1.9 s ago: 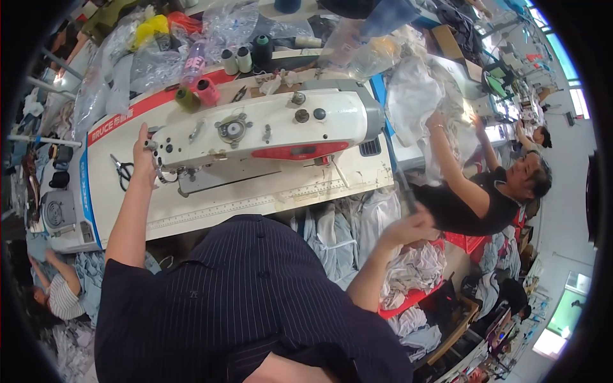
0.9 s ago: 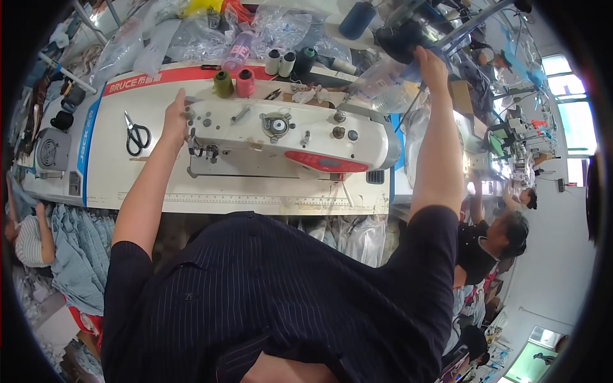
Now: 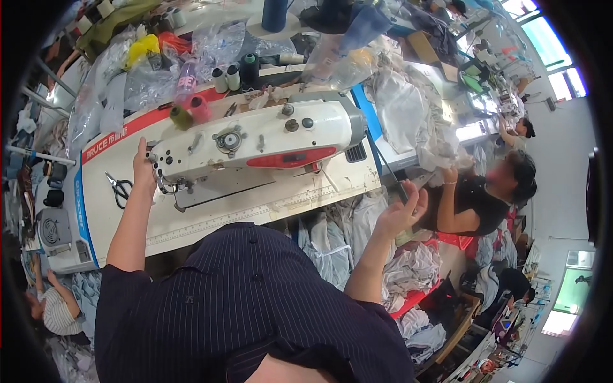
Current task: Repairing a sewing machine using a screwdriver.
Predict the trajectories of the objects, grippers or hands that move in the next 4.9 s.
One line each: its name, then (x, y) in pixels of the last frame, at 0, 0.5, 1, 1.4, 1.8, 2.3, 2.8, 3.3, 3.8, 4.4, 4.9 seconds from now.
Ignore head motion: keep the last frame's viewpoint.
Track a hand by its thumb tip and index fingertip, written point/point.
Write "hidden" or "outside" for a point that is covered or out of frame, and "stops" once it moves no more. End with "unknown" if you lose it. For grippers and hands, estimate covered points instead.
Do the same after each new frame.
long black-handled screwdriver: (392, 174) (360, 130) (328, 92) (335, 93) (334, 90) (329, 94) stops
right hand: (417, 193)/(419, 190) (405, 100)/(400, 88) (351, 94)/(339, 87) (353, 92)/(344, 86) (350, 88)/(343, 87) (344, 91)/(340, 90) stops

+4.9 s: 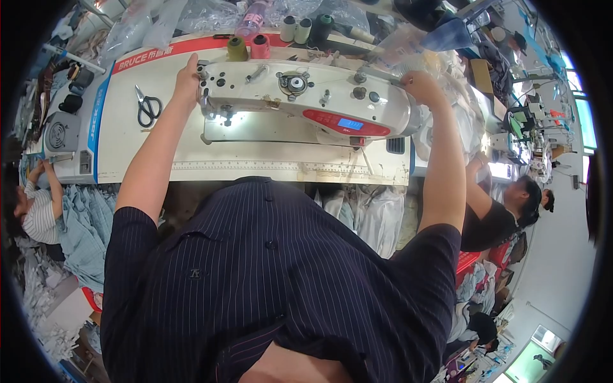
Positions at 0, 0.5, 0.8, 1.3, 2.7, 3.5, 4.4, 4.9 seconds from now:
long black-handled screwdriver: (393, 78) (391, 77) (390, 77) (388, 77) (315, 189) (337, 202) (337, 255) (337, 262)
left hand: (195, 55)/(207, 68) (193, 56)/(204, 67) (193, 55)/(205, 65) (193, 55)/(205, 66) (209, 58)/(219, 67) (200, 50)/(216, 49) (201, 41)/(218, 42) (203, 40)/(212, 48)
right hand: (410, 85)/(402, 82) (409, 86)/(402, 82) (408, 86)/(401, 81) (407, 86)/(399, 80) (324, 191)/(323, 183) (360, 190)/(363, 182) (376, 270)/(379, 267) (374, 276)/(378, 273)

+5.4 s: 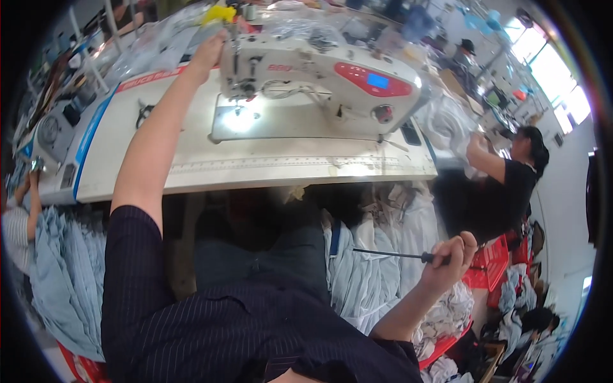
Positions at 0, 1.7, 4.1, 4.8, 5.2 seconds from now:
long black-handled screwdriver: (409, 256) (402, 240) (392, 225) stops
left hand: (226, 31)/(234, 43) (228, 44)/(235, 46) (130, 144)/(140, 152) stops
right hand: (458, 241)/(462, 232) (450, 222)/(453, 211) (438, 199)/(440, 186) stops

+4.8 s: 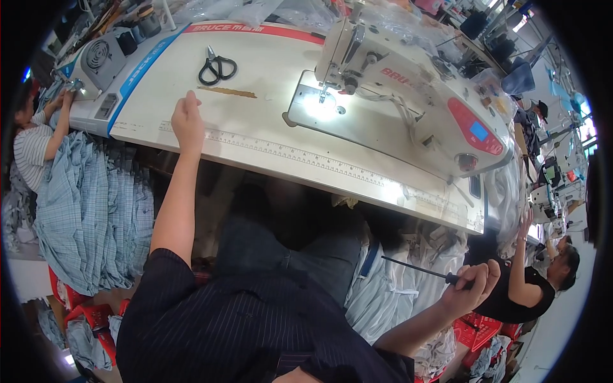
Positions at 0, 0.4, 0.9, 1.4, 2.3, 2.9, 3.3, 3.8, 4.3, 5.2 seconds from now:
left hand: (191, 94)/(198, 106) (193, 94)/(199, 106) (267, 32)/(270, 45) (327, 23)/(328, 42) (340, 20)/(348, 31) (342, 13)/(347, 25) (345, 16)/(346, 22) (336, 15)/(343, 29) stops

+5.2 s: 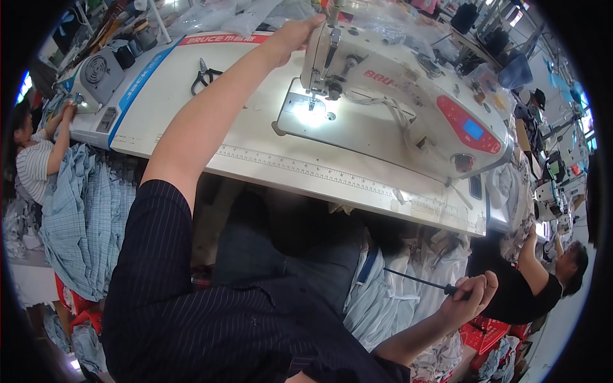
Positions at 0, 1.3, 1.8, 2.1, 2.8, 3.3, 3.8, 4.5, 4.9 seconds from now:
left hand: (322, 19)/(327, 34) (306, 52)/(312, 58) (239, 53)/(249, 55) (235, 55)/(242, 64) (242, 47)/(248, 58) stops
right hand: (481, 279)/(487, 269) (485, 263)/(491, 253) (481, 267)/(488, 257) (480, 267)/(485, 258) (479, 268)/(486, 259) (479, 269)/(486, 259) (479, 269)/(486, 259) (476, 271)/(484, 263) unknown

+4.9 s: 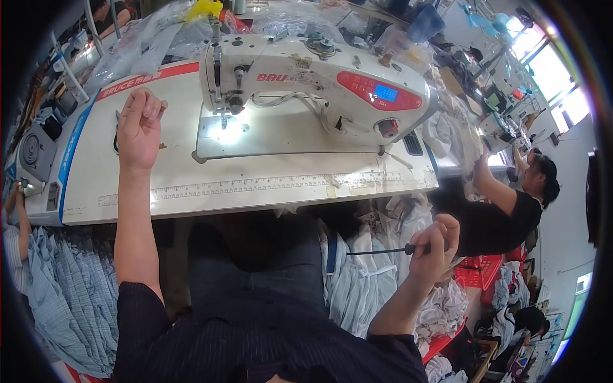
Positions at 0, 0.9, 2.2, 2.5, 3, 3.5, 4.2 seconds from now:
left hand: (139, 92)/(146, 103) (139, 94)/(147, 99) (139, 91)/(149, 91) (138, 92)/(148, 91) (140, 93)/(150, 90) (139, 92)/(146, 99) (140, 93)/(151, 90)

